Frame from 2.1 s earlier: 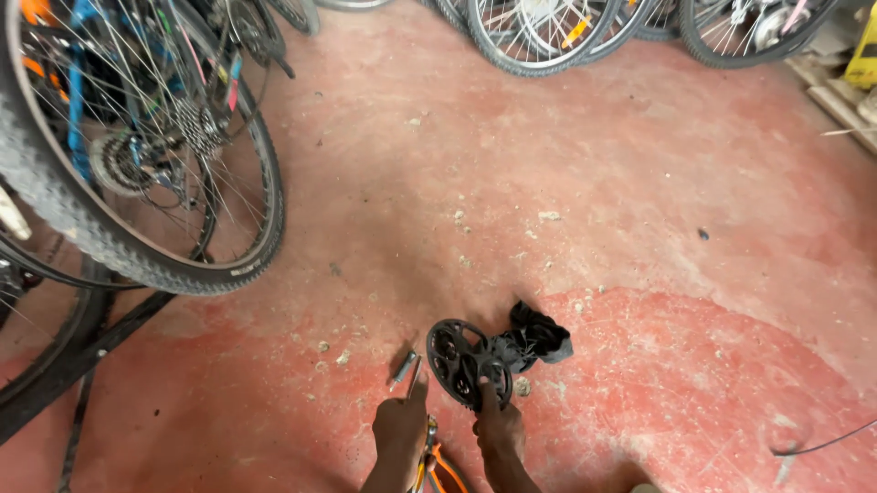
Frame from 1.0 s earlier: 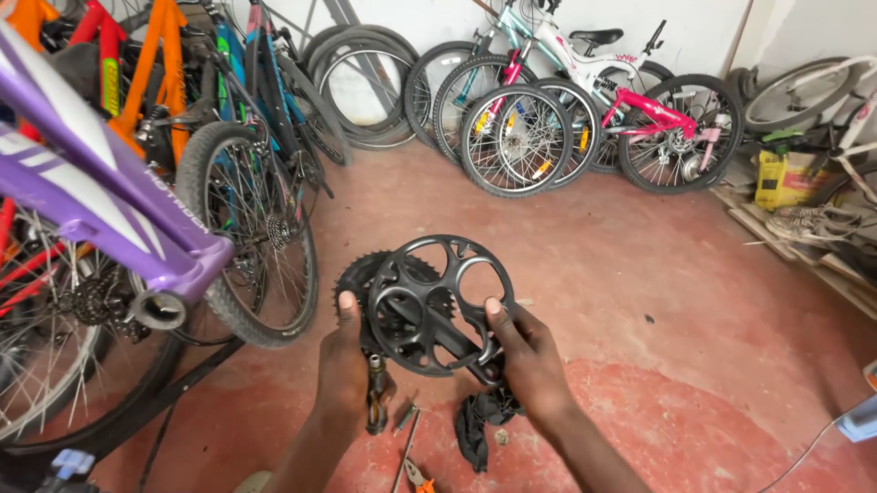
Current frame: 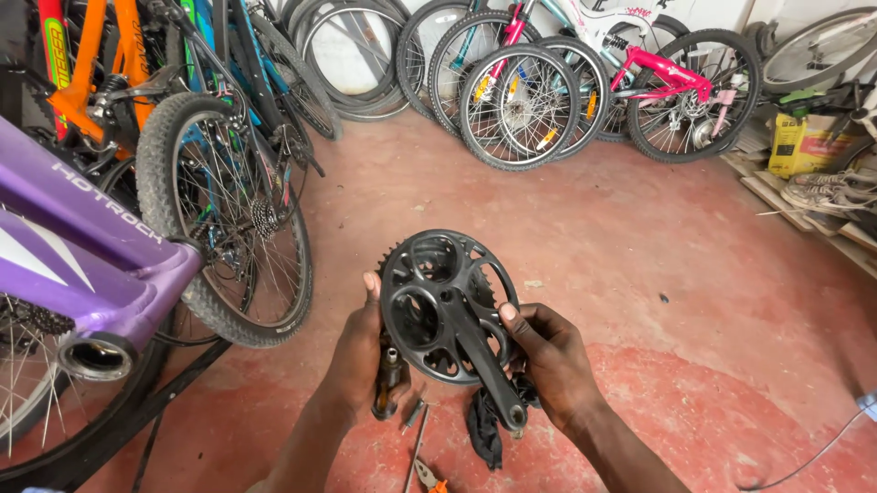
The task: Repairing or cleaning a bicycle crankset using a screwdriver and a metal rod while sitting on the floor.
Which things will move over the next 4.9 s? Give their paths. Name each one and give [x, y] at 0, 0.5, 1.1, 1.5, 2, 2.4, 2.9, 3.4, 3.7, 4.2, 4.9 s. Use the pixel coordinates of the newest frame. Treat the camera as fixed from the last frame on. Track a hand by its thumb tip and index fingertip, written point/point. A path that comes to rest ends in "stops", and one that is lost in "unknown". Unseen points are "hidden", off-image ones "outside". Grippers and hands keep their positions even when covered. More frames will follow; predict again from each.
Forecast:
black crankset with chainrings: [438, 294] [462, 314] [470, 313] [475, 313] [479, 310] [452, 292] [422, 307] [413, 292] [408, 289] [405, 292] [427, 294]
round black chain guard: [449, 305] [462, 319] [470, 315] [475, 313] [477, 306] [452, 296] [425, 319] [409, 313] [414, 303] [411, 306] [432, 310]
black and yellow screwdriver handle: [386, 383] [403, 388] [390, 380] [394, 377] [434, 392] [460, 402] [407, 386] [412, 377] [435, 361] [494, 340] [467, 336]
left hand: [360, 279]/[411, 330] [374, 282]/[438, 320] [414, 298]/[430, 338] [416, 297]/[432, 339] [410, 306]/[394, 335] [467, 358]/[478, 317] [424, 281]/[435, 327] [365, 296]/[396, 287] [367, 305]/[387, 305] [362, 306]/[383, 298] [382, 308]/[404, 310]
right hand: [511, 314]/[506, 328] [509, 292]/[489, 307] [517, 292]/[497, 292] [523, 280]/[491, 285] [516, 278]/[503, 283] [452, 302]/[472, 288] [450, 340]/[429, 302] [526, 274]/[516, 270] [458, 322]/[443, 357] [472, 367]/[478, 355] [431, 348]/[435, 332]

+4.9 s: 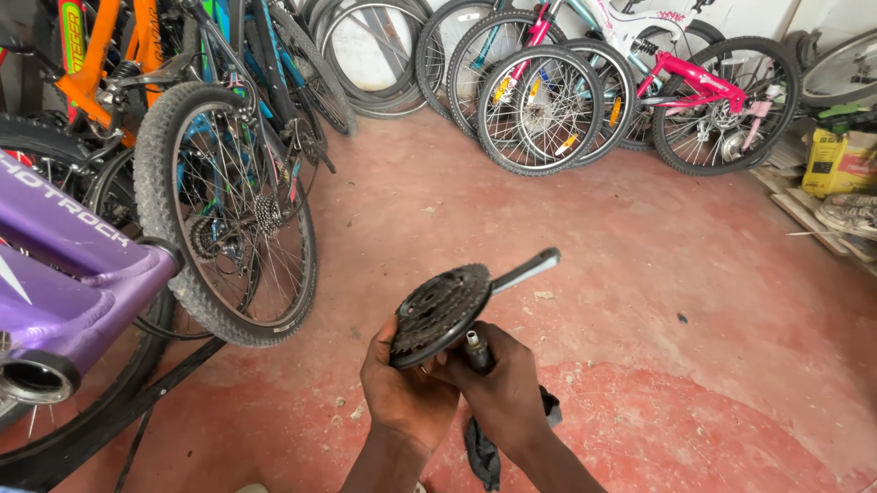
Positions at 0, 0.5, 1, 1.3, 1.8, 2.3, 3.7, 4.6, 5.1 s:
black crankset with chainrings: [440, 310] [401, 354] [371, 423] [375, 422] [370, 410] [391, 385] [375, 303] [415, 318] [360, 297]
round black chain guard: [444, 327] [408, 367] [377, 433] [380, 432] [374, 418] [393, 399] [382, 310] [411, 330] [366, 307]
black and yellow screwdriver handle: [480, 359] [467, 406] [440, 448] [427, 431] [440, 404] [427, 352] [488, 378] [467, 395] [513, 394]
metal screwdriver rod: [418, 442] [418, 442] [418, 442] [409, 434] [360, 351] [350, 467] [305, 383] [316, 412] [379, 394]
left hand: [391, 321]/[414, 326] [365, 373]/[382, 361] [342, 438]/[353, 424] [345, 436]/[356, 423] [342, 427]/[360, 419] [390, 374]/[407, 379] [333, 308]/[345, 314] [381, 312]/[390, 314] [324, 311]/[328, 315]
right hand: [441, 370]/[446, 353] [454, 377]/[441, 385] [422, 453]/[438, 461] [417, 435]/[429, 444] [410, 399]/[422, 403] [411, 382]/[428, 382] [470, 400]/[466, 381] [455, 425]/[446, 405] [501, 413]/[485, 406]

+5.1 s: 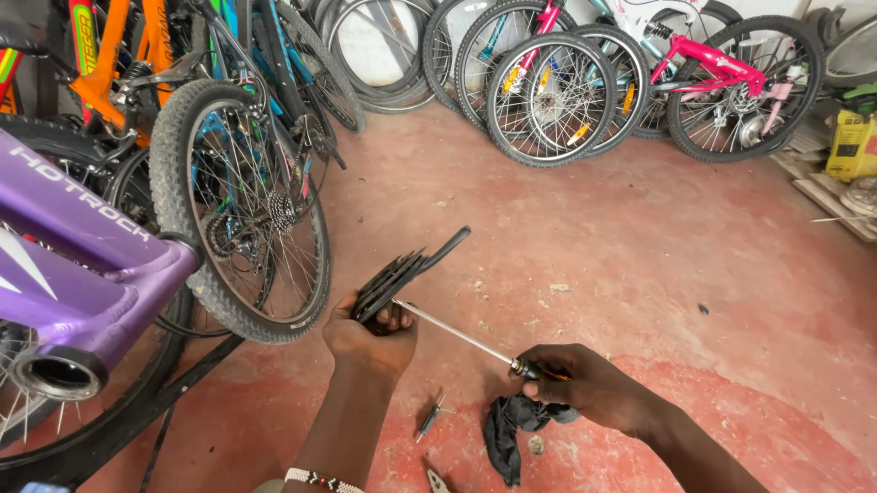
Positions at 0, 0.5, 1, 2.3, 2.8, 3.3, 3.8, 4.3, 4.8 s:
black crankset with chainrings: [388, 283] [416, 283] [418, 275] [489, 296] [487, 294] [482, 299] [461, 281] stops
round black chain guard: [393, 293] [421, 295] [422, 293] [489, 324] [488, 320] [483, 323] [469, 302] [466, 307] [463, 301]
black and yellow screwdriver handle: [540, 373] [526, 374] [518, 374] [583, 320] [581, 313] [578, 321] [545, 354] [615, 309] [552, 300]
metal screwdriver rod: [455, 331] [467, 331] [473, 333] [642, 261] [630, 235] [637, 255] [600, 257] [657, 202] [521, 184]
left hand: [353, 298]/[358, 301] [378, 289]/[390, 296] [389, 285]/[403, 294] [399, 286]/[450, 290] [417, 270]/[461, 263] [424, 277]/[458, 275] [405, 279]/[434, 262] [420, 284]/[447, 281] [424, 279]/[451, 280]
right hand: [529, 390]/[513, 385] [515, 387]/[509, 384] [509, 390]/[500, 383] [565, 291]/[560, 297] [564, 274]/[556, 297] [562, 281]/[537, 290] [536, 311]/[541, 330] [589, 269]/[584, 274] [512, 290]/[503, 282]

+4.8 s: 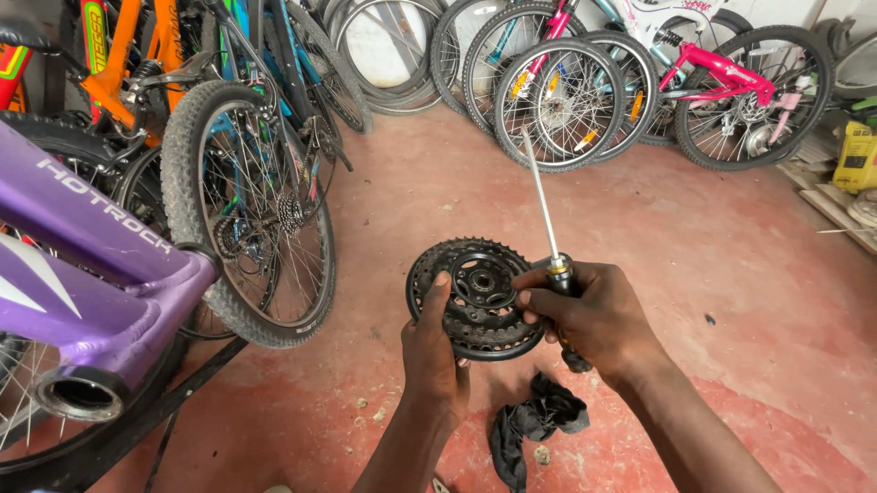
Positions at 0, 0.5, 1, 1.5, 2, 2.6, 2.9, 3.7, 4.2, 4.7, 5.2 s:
black crankset with chainrings: [477, 290] [468, 287] [468, 287] [467, 289] [463, 286] [464, 286] [463, 287] [456, 288] [449, 284] [452, 282] [450, 273]
round black chain guard: [477, 310] [469, 307] [468, 308] [468, 309] [461, 306] [462, 306] [463, 306] [455, 305] [449, 301] [453, 300] [451, 290]
black and yellow screwdriver handle: [569, 312] [523, 314] [502, 328] [499, 328] [498, 330] [507, 324] [501, 329] [520, 317] [523, 322] [495, 335] [507, 325]
metal screwdriver rod: [540, 193] [457, 243] [411, 301] [413, 296] [413, 299] [428, 278] [415, 296] [443, 262] [455, 261] [416, 295] [454, 257]
left hand: [438, 286]/[465, 288] [439, 285]/[461, 297] [444, 288]/[464, 297] [438, 290]/[459, 305] [435, 285]/[455, 302] [438, 287]/[459, 296] [438, 285]/[455, 302] [423, 286]/[450, 293] [416, 282]/[442, 289] [416, 282]/[442, 297] [407, 278]/[433, 285]
right hand: [528, 300]/[518, 292] [485, 329]/[476, 314] [487, 345]/[486, 336] [487, 342]/[473, 324] [481, 341]/[470, 319] [480, 330]/[477, 311] [484, 338]/[475, 318] [481, 337]/[472, 311] [482, 327]/[472, 298] [474, 339]/[466, 322] [459, 332]/[452, 307]

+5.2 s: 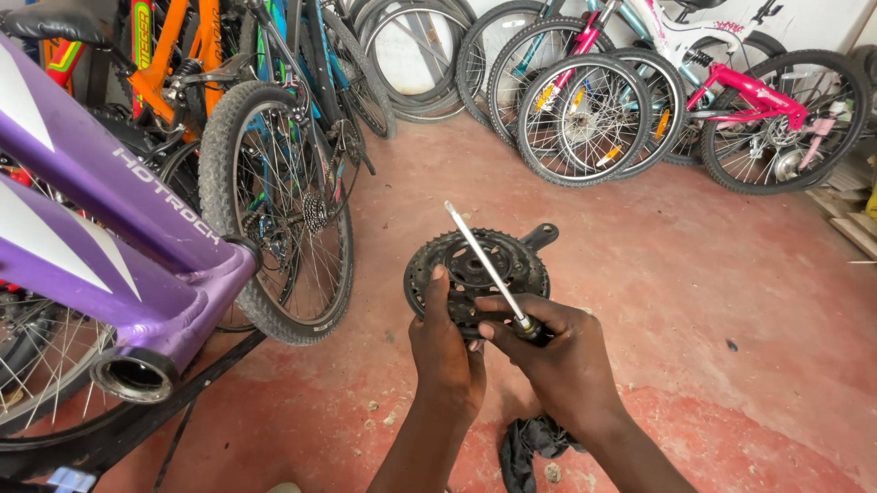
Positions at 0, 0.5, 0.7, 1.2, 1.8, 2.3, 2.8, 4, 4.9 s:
black and yellow screwdriver handle: [534, 331] [520, 343] [520, 348] [542, 324] [539, 324] [538, 333] [528, 334] [535, 340] [513, 354]
metal screwdriver rod: [484, 260] [445, 293] [442, 303] [504, 250] [488, 260] [486, 287] [450, 313] [458, 321] [442, 351]
left hand: [433, 279]/[459, 288] [440, 277]/[463, 291] [442, 279]/[465, 293] [441, 279]/[464, 279] [452, 279]/[476, 275] [455, 277]/[474, 277] [458, 278]/[479, 286] [460, 281]/[477, 301] [440, 284]/[465, 287]
right hand: [485, 335]/[479, 310] [490, 347]/[476, 316] [493, 349]/[482, 328] [500, 317]/[494, 302] [500, 324]/[490, 312] [497, 322]/[498, 309] [508, 328]/[499, 302] [514, 342]/[499, 316] [487, 344]/[474, 315]

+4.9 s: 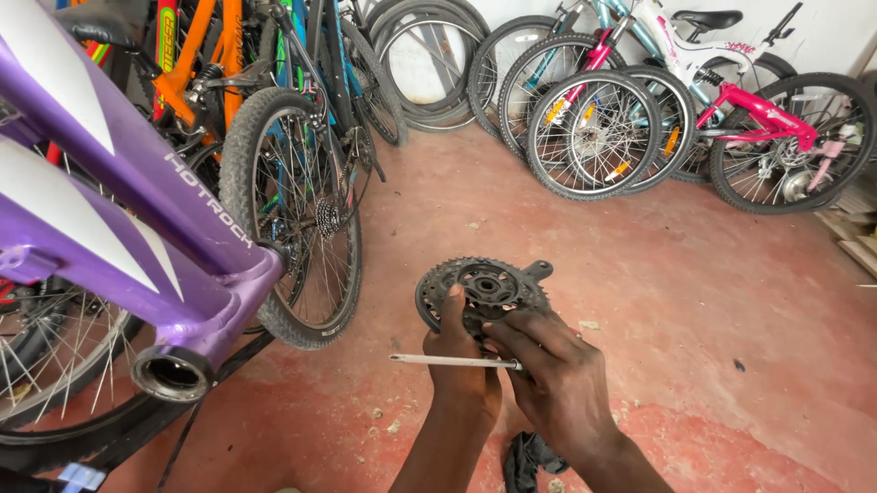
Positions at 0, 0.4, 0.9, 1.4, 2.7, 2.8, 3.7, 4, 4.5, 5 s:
black crankset with chainrings: [482, 292] [483, 289] [482, 286] [466, 274] [499, 307] [500, 307] [520, 331] [518, 332] [524, 332] [528, 335]
round black chain guard: [482, 310] [483, 307] [482, 304] [466, 292] [497, 324] [498, 324] [519, 347] [517, 347] [523, 349] [527, 350]
black and yellow screwdriver handle: [525, 367] [521, 370] [568, 348] [624, 309] [681, 254] [677, 256] [648, 246] [650, 248] [661, 251] [680, 243]
metal screwdriver rod: [454, 362] [444, 374] [542, 318] [598, 234] [560, 311] [557, 315] [565, 337] [565, 334] [582, 341] [570, 329]
left hand: [452, 295]/[476, 298] [448, 292]/[473, 299] [446, 286]/[466, 285] [434, 277]/[453, 277] [475, 302]/[485, 305] [475, 302]/[486, 307] [502, 321]/[513, 325] [495, 321]/[506, 331] stops
right hand: [499, 357]/[487, 327] [501, 356]/[487, 330] [528, 328]/[541, 331] [623, 282]/[605, 268] [730, 221]/[698, 241] [724, 221]/[694, 243] [620, 237]/[691, 155] [656, 237]/[669, 171] [653, 235]/[678, 185] [686, 222]/[711, 181]

